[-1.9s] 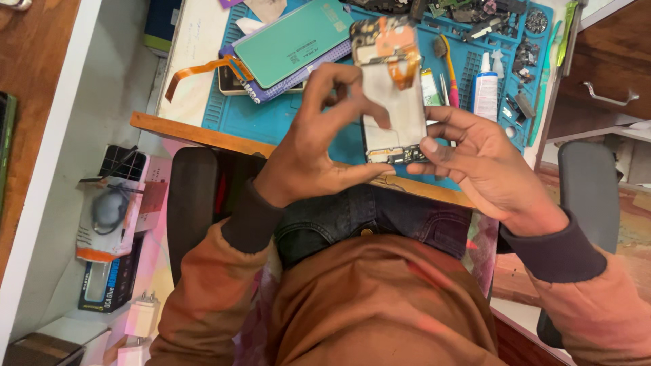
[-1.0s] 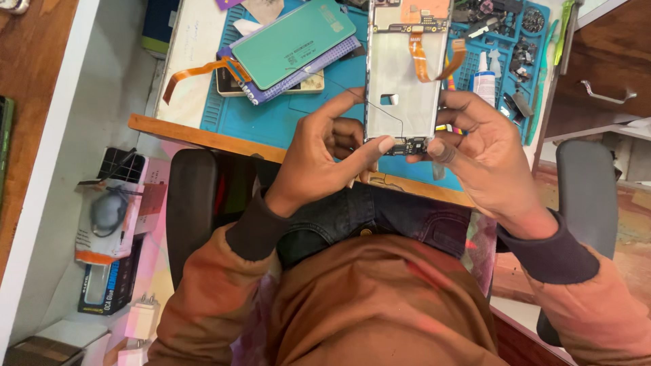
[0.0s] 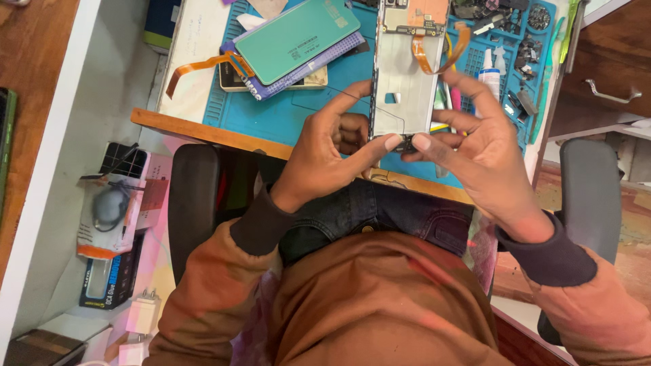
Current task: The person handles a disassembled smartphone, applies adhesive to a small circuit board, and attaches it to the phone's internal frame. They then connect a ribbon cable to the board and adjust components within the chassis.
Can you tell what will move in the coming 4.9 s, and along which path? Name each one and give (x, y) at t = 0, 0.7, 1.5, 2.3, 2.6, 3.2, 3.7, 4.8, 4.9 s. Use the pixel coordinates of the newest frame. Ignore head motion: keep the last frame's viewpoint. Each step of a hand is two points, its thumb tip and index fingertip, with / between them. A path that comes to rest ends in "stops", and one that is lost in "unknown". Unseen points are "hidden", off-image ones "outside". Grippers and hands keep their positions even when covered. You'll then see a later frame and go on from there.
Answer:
opened smartphone chassis: (409, 67) (394, 61) (282, 75) (352, 117) (356, 114) (351, 113) (351, 113) (348, 109) (346, 108)
small black circuit board: (407, 143) (438, 122) (399, 150) stops
tiny round metal component: hidden (430, 144) hidden (408, 145) (406, 145) (401, 142) (402, 145) (398, 142) (393, 138)
white and blue glue tube: (489, 85) (489, 85) (489, 85) (489, 85) (489, 85) (489, 85) (489, 107) (517, 78) (515, 75)
white glue tube cap: (487, 57) (487, 57) (487, 57) (487, 57) (487, 57) (487, 57) (490, 48) (464, 66) (464, 66)
left hand: (393, 140)/(381, 81) (383, 124)/(372, 71) (291, 122)/(292, 29) (376, 130)/(361, 116) (396, 145)/(399, 130) (397, 153)/(396, 135) (400, 157)/(397, 138) (396, 155)/(394, 136) (393, 153)/(391, 134)
right hand: (424, 139)/(440, 81) (455, 135)/(455, 119) (438, 147)/(429, 136) (419, 149)/(415, 138) (423, 151)/(427, 130) (446, 112)/(449, 103) (477, 63)/(494, 68) (500, 76)/(566, 10) (484, 89)/(562, 9)

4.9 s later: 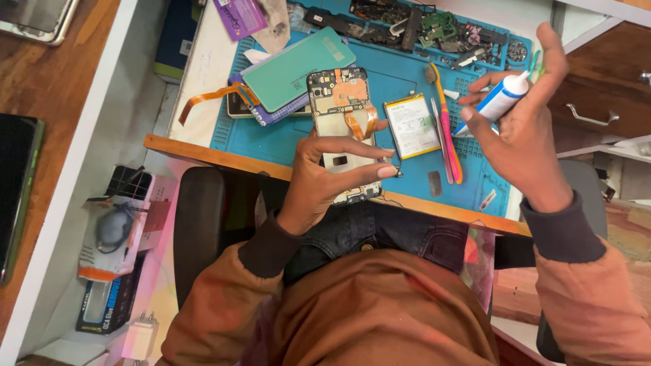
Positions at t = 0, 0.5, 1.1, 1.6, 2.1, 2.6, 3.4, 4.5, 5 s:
white and blue glue tube: (494, 104) (471, 125) (488, 149) (482, 153) stops
left hand: (389, 174)/(386, 156) (383, 173)/(378, 159) (383, 171)/(375, 165) (387, 178)/(378, 172) stops
right hand: (471, 114)/(536, 44) (462, 148)/(457, 101) (524, 140)/(491, 145) (515, 150)/(478, 144) (512, 148)/(475, 144) (513, 147)/(475, 148) (512, 146)/(475, 142) (514, 152)/(478, 147) (515, 155)/(479, 148)

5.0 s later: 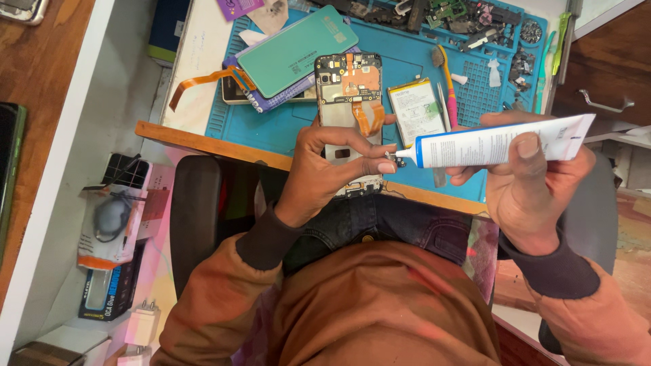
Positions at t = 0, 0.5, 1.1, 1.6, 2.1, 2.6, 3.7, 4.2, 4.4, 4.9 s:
opened smartphone chassis: (350, 123) (350, 123) (350, 123) (350, 122) (340, 115) (360, 131) (370, 143) stops
tiny round metal component: (390, 155) (388, 154) (389, 155) (379, 151) (358, 143) (373, 161) (387, 172) stops
white and blue glue tube: (496, 143) (498, 144) (495, 145) (490, 87) (445, 117) (413, 141) stops
white glue tube cap: (460, 78) (460, 78) (460, 78) (460, 78) (460, 78) (460, 78) (464, 75) (450, 96) (448, 97) (446, 101)
left hand: (391, 168)/(383, 163) (390, 168)/(383, 160) (392, 168)/(383, 163) (383, 159)/(373, 158) (366, 150)/(348, 150) (376, 168)/(363, 160) (387, 181)/(379, 175) stops
right hand: (526, 144)/(487, 136) (526, 142)/(487, 134) (524, 143)/(485, 137) (524, 95)/(497, 87) (435, 146)/(430, 113) (407, 175)/(424, 169) (466, 92)/(464, 72) (452, 105)/(445, 82) stops

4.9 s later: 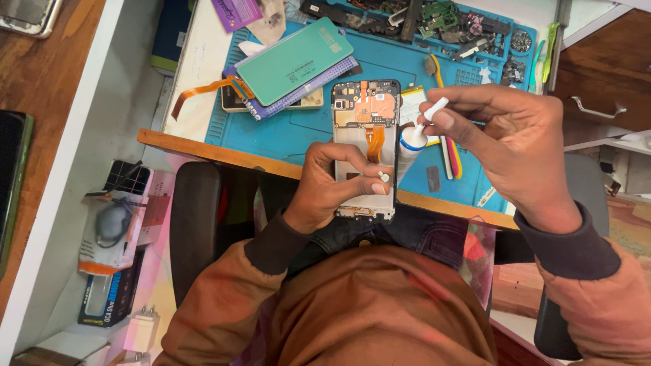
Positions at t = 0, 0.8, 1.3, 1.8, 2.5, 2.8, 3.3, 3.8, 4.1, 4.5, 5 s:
opened smartphone chassis: (365, 148) (367, 149) (357, 142) (358, 139) (358, 142) (356, 142) (355, 143) (355, 142) (355, 141) (352, 138) (348, 132)
tiny round metal component: (384, 177) (386, 178) (376, 164) (382, 169) (396, 169) (397, 163) (395, 162) (394, 166) (395, 170) (393, 174) (392, 176)
white and blue glue tube: (410, 148) (410, 149) (454, 115) (469, 120) stops
white glue tube cap: (436, 108) (422, 122) (479, 46) (463, 72) stops
left hand: (382, 187)/(375, 182) (383, 189)/(377, 182) (376, 175)/(365, 172) (383, 179)/(369, 183) (395, 181)/(393, 163) (395, 173)/(397, 155) (394, 171)/(395, 152) (393, 172)/(394, 157) (392, 175)/(393, 159) (389, 172)/(391, 163) (381, 170)/(384, 162)
right hand: (442, 115)/(435, 92) (421, 137)/(419, 117) (462, 106)/(469, 56) (475, 106)/(484, 78) (409, 174)/(389, 169) (415, 169)/(397, 168) (415, 167)/(399, 167) (409, 172)/(395, 171) (407, 180)/(400, 177) (406, 184)/(395, 172) (408, 177)/(393, 175)

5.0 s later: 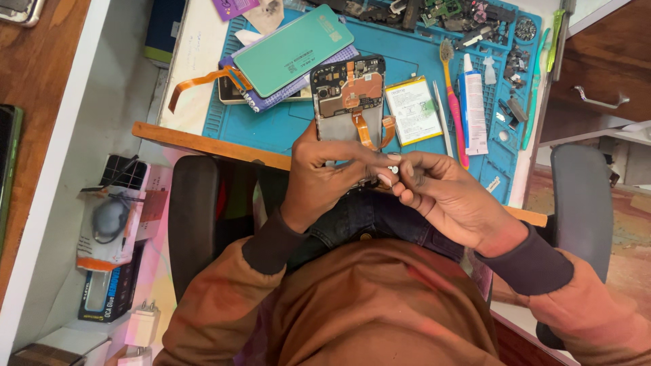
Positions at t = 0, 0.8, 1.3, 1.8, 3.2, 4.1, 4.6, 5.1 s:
opened smartphone chassis: (349, 124) (340, 121) (330, 120) (332, 126) (335, 131) (335, 129) (339, 133) (334, 128)
tiny round metal component: (394, 169) (396, 169) (406, 159) hidden hidden hidden hidden hidden
left hand: (383, 162)/(386, 155) (384, 162)/(379, 139) (342, 124)/(362, 97) (321, 114)/(262, 64) (324, 116)/(281, 75) (336, 140)/(273, 83) (353, 159)/(283, 96) (366, 152)/(272, 89)
right hand: (409, 170)/(394, 168) (407, 176)/(391, 165) (417, 162)/(404, 151) (398, 173)/(391, 157) (387, 186)/(382, 174) (390, 183)/(383, 158) (394, 184)/(386, 175) (403, 177)/(387, 164)

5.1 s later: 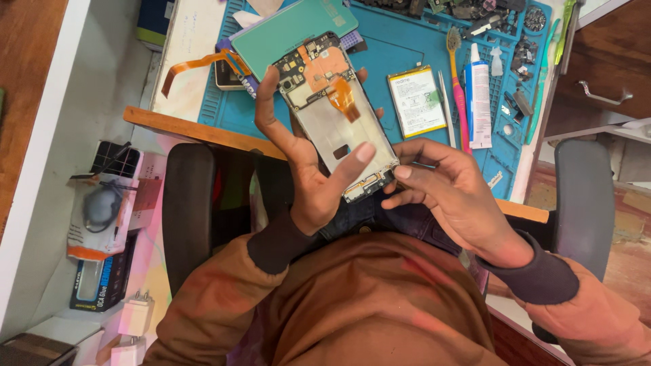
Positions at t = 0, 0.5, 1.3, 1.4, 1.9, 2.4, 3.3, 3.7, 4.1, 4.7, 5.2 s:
opened smartphone chassis: (336, 118) (360, 92) (351, 92) (355, 91) (360, 89) (370, 93) (358, 109) (312, 80) (319, 84) (334, 91) (356, 104)
small black circuit board: (390, 149) (390, 149) (390, 149) (390, 149) (390, 149) (390, 149) (390, 149) (390, 149) (388, 150) (410, 150) (371, 174)
left hand: (368, 144)/(272, 75) (392, 156)/(321, 63) (388, 158)/(322, 84) (384, 155)/(326, 80) (385, 157)/(346, 97) (391, 157)/(358, 95) (354, 120)/(357, 82) (274, 87)/(331, 63) (279, 90)/(335, 65) (300, 99)/(341, 65) (317, 106)/(365, 78)
right hand: (404, 170)/(389, 157) (410, 157)/(402, 145) (401, 164)/(395, 150) (402, 164)/(396, 148) (399, 167)/(391, 153) (406, 162)/(394, 151) (399, 167)/(384, 161) (441, 112)/(442, 99) (400, 161)/(401, 145) (420, 156)/(420, 143) (397, 169)/(389, 156)

